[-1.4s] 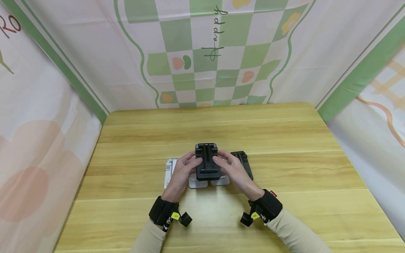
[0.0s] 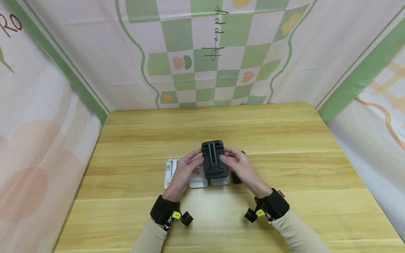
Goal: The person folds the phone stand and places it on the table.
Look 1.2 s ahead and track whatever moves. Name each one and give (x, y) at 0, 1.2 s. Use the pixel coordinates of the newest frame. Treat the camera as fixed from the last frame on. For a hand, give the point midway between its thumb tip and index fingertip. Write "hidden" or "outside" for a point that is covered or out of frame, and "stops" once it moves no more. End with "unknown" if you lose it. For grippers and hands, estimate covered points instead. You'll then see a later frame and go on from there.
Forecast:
black folding phone stand: (215, 160) (261, 163)
right hand: (229, 153) (274, 157)

